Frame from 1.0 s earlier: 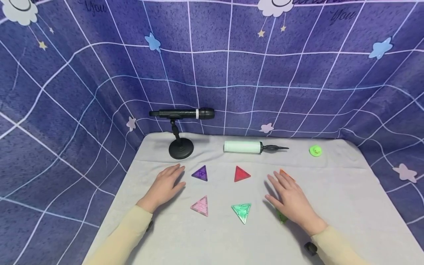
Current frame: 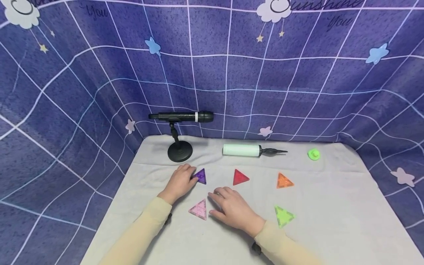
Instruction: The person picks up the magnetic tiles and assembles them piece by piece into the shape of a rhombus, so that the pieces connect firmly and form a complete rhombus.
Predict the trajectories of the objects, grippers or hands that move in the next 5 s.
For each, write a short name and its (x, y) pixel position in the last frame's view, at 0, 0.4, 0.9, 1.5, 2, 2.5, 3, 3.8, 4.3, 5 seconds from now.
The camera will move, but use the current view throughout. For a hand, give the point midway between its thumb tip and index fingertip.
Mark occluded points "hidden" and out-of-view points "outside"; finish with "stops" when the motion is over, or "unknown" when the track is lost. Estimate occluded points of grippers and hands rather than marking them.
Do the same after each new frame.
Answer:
purple triangular magnetic tile: (201, 177) (201, 177) (201, 177) (198, 178) (196, 180) (195, 182) stops
pink triangular magnetic tile: (199, 210) (199, 210) (197, 210) (198, 206) (197, 200) (197, 192) (196, 190) stops
left hand: (192, 173) (195, 175) (196, 176) (192, 179) (188, 182) (187, 186) (186, 188) (185, 192) stops
right hand: (205, 203) (196, 210) (196, 212) (196, 207) (197, 200) (196, 192) (195, 188) (196, 189) (214, 181) (239, 179)

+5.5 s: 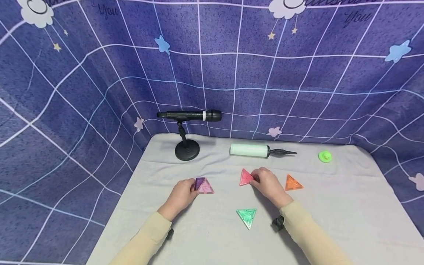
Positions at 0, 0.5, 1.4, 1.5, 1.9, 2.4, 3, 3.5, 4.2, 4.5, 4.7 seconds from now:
red triangular magnetic tile: (246, 177) (247, 180) (241, 182) (240, 182) (230, 183) (221, 184) (213, 184) (209, 184) stops
right hand: (247, 180) (249, 181) (241, 186) (240, 186) (228, 187) (218, 188) (211, 189) (206, 188) stops

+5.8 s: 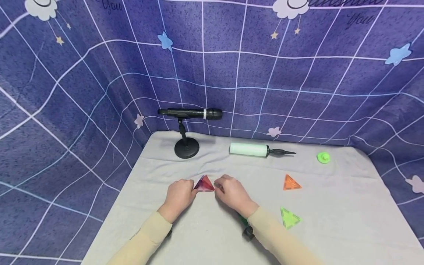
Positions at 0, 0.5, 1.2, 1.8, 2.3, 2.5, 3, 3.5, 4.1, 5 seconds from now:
emerald green triangular magnetic tile: (243, 219) (243, 219) (243, 219) (246, 215) (246, 215) (246, 215) (244, 215) (241, 210) (239, 199) (234, 189)
orange triangular magnetic tile: (290, 183) (290, 183) (290, 184) (291, 184) (290, 185) (289, 185) (287, 184) (281, 186) (267, 190) (245, 195)
left hand: (189, 191) (203, 201) (231, 210) (235, 212) (235, 212) (234, 212) (234, 212) (230, 208) (226, 201) (223, 195)
right hand: (212, 185) (234, 183) (269, 180) (283, 182) (282, 183) (282, 183) (279, 183) (273, 183) (258, 188) (237, 195)

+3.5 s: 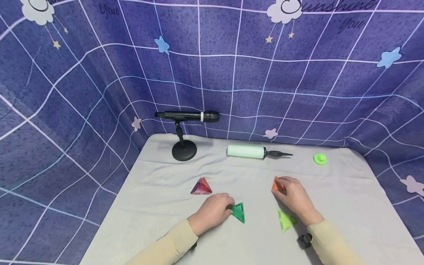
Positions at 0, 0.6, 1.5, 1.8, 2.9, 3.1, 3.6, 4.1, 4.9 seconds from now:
emerald green triangular magnetic tile: (238, 211) (236, 201) (231, 191) stops
orange triangular magnetic tile: (278, 187) (264, 191) (242, 197) (238, 199) stops
left hand: (228, 210) (223, 203) (220, 197) (222, 197) (223, 201) stops
right hand: (270, 185) (255, 190) (235, 196) (231, 198) (230, 199) (235, 200) (256, 205) (272, 215) (283, 220)

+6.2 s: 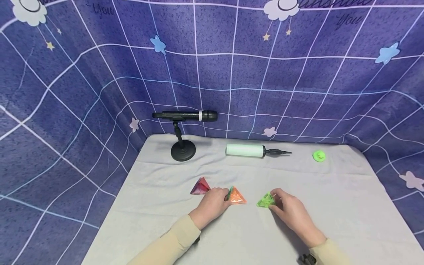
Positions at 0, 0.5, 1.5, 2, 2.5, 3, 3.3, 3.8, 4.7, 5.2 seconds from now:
lime green triangular magnetic tile: (267, 201) (261, 199) (248, 194) (243, 191) (241, 191) stops
left hand: (223, 202) (223, 201) (223, 201) (224, 201) (224, 201) (226, 201) (226, 201) (224, 201) (189, 169) (193, 178)
right hand: (266, 201) (261, 202) (248, 201) (244, 200) (239, 199) (237, 199) (238, 199) (238, 198) (233, 186) (232, 191)

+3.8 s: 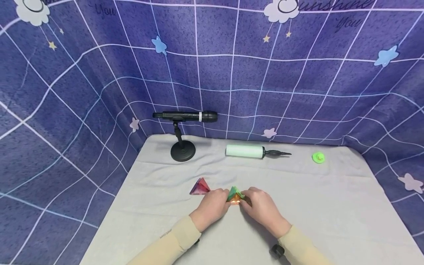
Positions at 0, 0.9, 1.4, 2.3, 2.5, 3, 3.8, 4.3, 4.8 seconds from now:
purple triangular magnetic tile: (197, 187) (197, 187) (196, 186) (199, 188) (199, 189) (206, 194) (218, 195) (225, 195) (230, 195)
pink triangular magnetic tile: (200, 191) (200, 191) (201, 191) (204, 192) (205, 192) (212, 193) (224, 192) (231, 193) (236, 193)
red triangular magnetic tile: (204, 185) (204, 185) (204, 185) (206, 185) (207, 186) (210, 187) (220, 186) (227, 187) (233, 187)
emerald green triangular magnetic tile: (232, 193) (231, 195) (231, 195) (242, 189) (244, 190) stops
lime green triangular magnetic tile: (239, 194) (239, 193) (239, 194) (246, 197) stops
left hand: (223, 202) (188, 170) (192, 178) (195, 182) (196, 183) (200, 188) (212, 192) (219, 193) (223, 194)
right hand: (237, 198) (233, 187) (231, 191) (244, 193) stops

